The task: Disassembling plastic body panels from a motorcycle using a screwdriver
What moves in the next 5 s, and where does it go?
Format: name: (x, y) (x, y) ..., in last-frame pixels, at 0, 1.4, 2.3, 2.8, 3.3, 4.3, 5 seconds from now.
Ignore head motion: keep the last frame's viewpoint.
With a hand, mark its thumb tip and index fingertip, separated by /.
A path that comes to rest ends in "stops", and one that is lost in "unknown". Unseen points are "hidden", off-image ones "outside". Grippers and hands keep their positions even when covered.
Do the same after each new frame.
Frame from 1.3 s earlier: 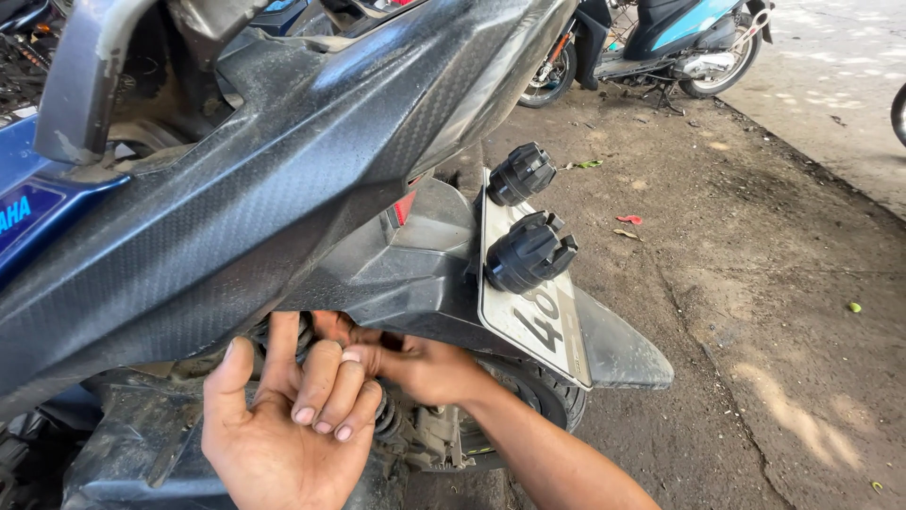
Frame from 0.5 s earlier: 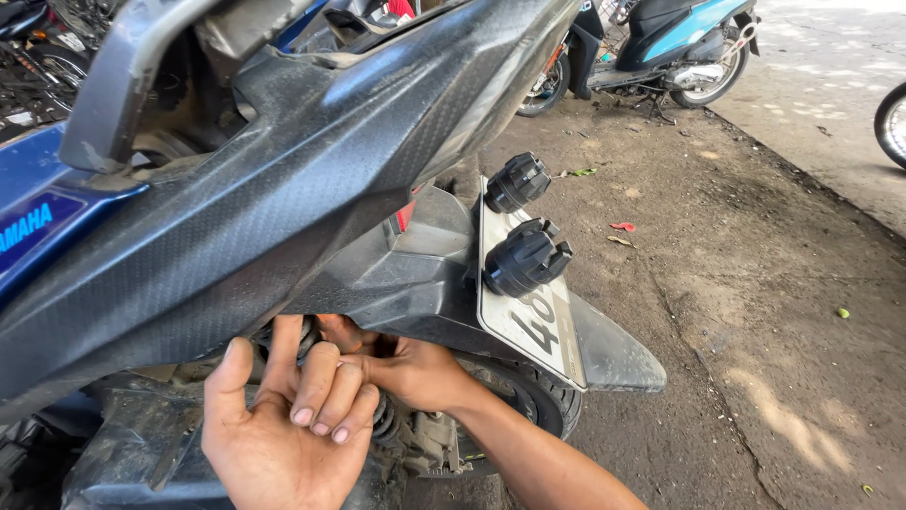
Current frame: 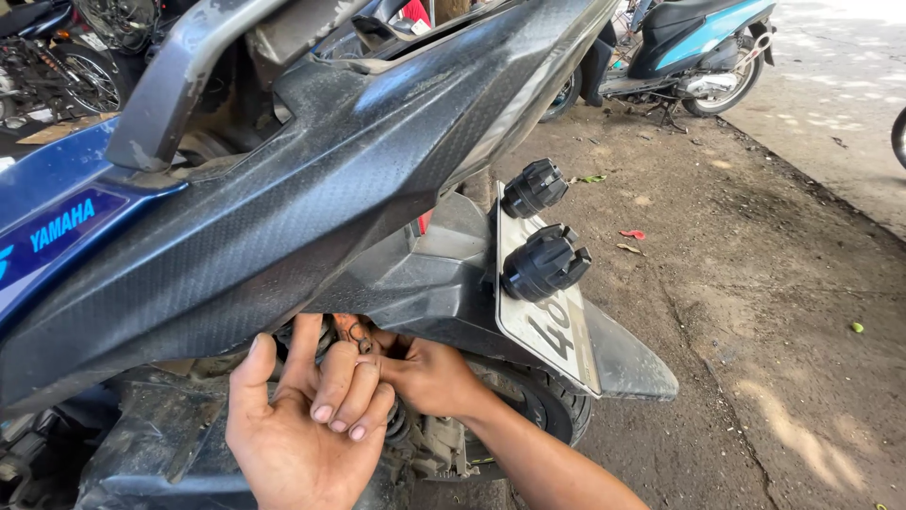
short screwdriver with orange-red handle: (357, 331) (346, 320) (361, 322) (365, 321) (364, 323) (380, 328) (376, 325)
left hand: (269, 337)/(305, 367) (266, 337)/(305, 360) (288, 357)/(305, 371) (286, 358)/(306, 381) (285, 358)/(304, 376) (290, 357)/(298, 381) (297, 351)/(298, 375)
right hand: (362, 356)/(364, 361) (365, 354)/(357, 346) (381, 353)/(360, 333) (393, 344)/(365, 335) (387, 353)/(369, 351) (384, 359)/(365, 348) (388, 350)/(377, 360)

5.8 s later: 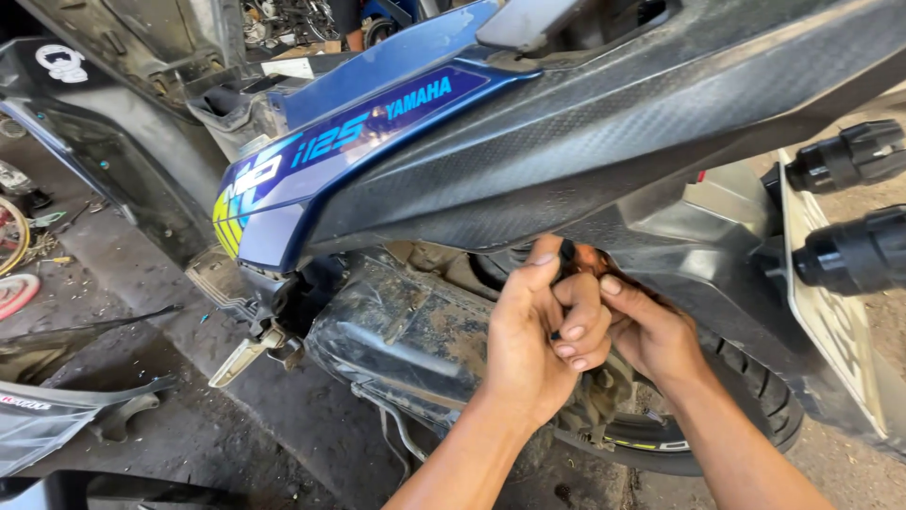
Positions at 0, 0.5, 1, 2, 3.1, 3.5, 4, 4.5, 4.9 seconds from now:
short screwdriver with orange-red handle: (587, 258) (588, 258) (599, 257) (597, 262) (581, 258) (580, 258) (591, 264) (586, 261) (595, 289)
left hand: (559, 263)/(553, 286) (555, 262)/(551, 318) (550, 255)/(556, 289) (547, 256)/(582, 259) (547, 252)/(579, 272) (548, 251)/(569, 286) (545, 251)/(566, 288) (546, 250)/(578, 268) (556, 257)/(566, 287)
right hand: (610, 284)/(583, 265) (604, 295)/(594, 266) (619, 284)/(602, 264) (614, 282)/(594, 286) (591, 291)/(585, 289) (596, 295)/(576, 273) (595, 286)/(580, 273) (613, 284)/(584, 275) (593, 277)/(581, 263)

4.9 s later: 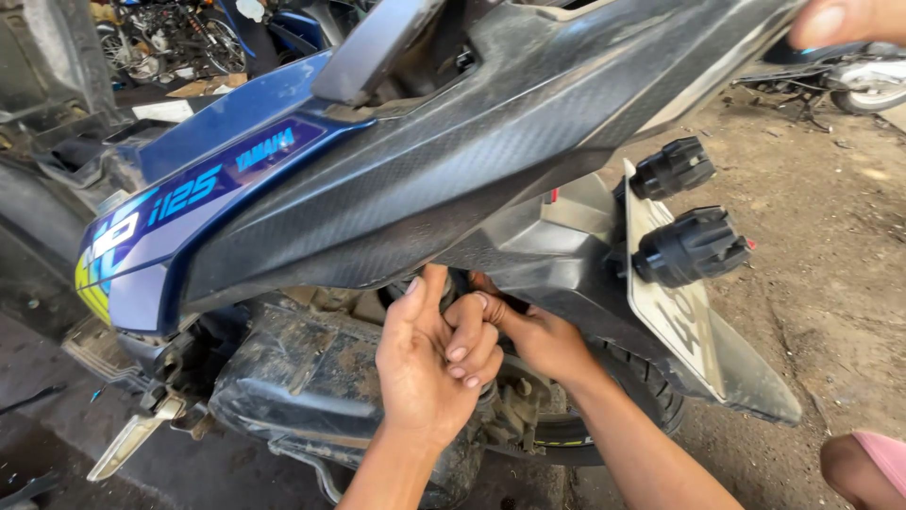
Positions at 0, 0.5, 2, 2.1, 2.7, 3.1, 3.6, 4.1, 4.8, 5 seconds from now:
short screwdriver with orange-red handle: (489, 307) (503, 340) hidden hidden hidden hidden hidden hidden hidden hidden
left hand: (430, 287)/(442, 315) (437, 294)/(442, 277) (467, 296)/(467, 238) (469, 297)/(469, 242) (472, 303)/(457, 250) (480, 299)/(471, 244) (482, 298)/(470, 236) (485, 295)/(453, 228) (479, 297)/(455, 230) (474, 299)/(454, 232)
right hand: (483, 296)/(474, 284) (479, 285)/(479, 309) (487, 275)/(505, 308) (482, 266)/(504, 295) (488, 264)/(490, 275) (500, 275)/(492, 288) (502, 282)/(489, 309) (507, 305)/(493, 280) (495, 299)/(479, 288) (487, 276)/(504, 316)

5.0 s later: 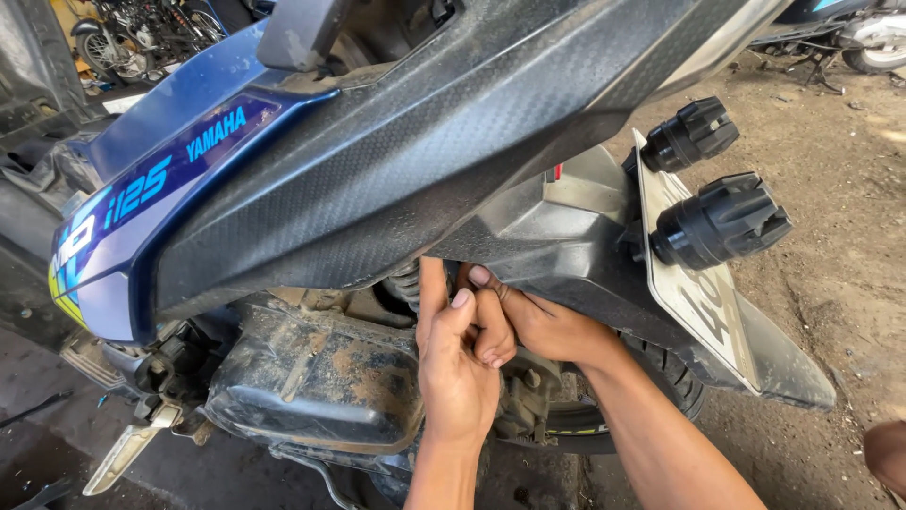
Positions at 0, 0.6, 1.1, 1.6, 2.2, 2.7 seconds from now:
left hand: (464, 297)/(440, 223) (447, 296)/(450, 234) (441, 296)/(465, 252) (461, 293)/(455, 230) (445, 314)/(450, 259) (414, 337)/(424, 324)
right hand: (480, 269)/(501, 311) (483, 286)/(477, 284) (476, 266)/(470, 306) (479, 261)/(470, 286) (465, 249)/(468, 277) (460, 248)/(468, 261)

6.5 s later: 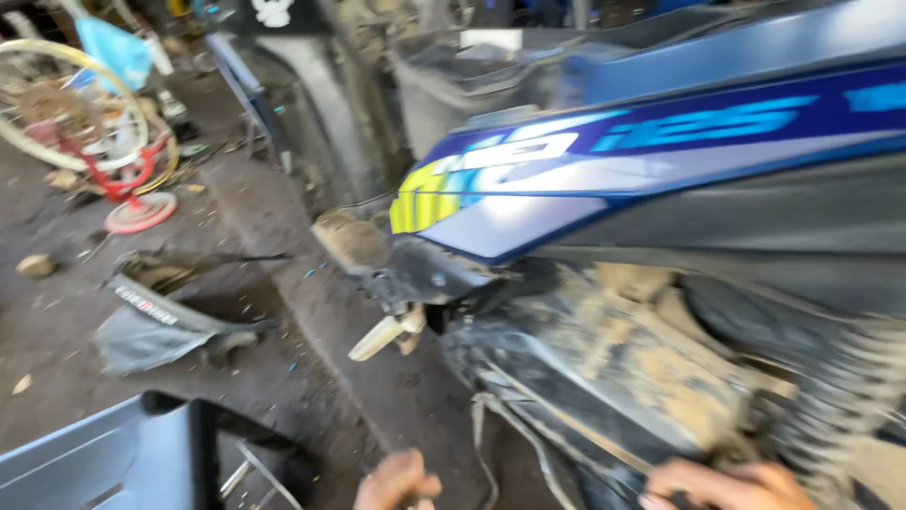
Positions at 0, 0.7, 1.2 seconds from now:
left hand: (434, 482)/(438, 460) (501, 285)/(490, 145) outside
right hand: (637, 492)/(641, 482) outside outside

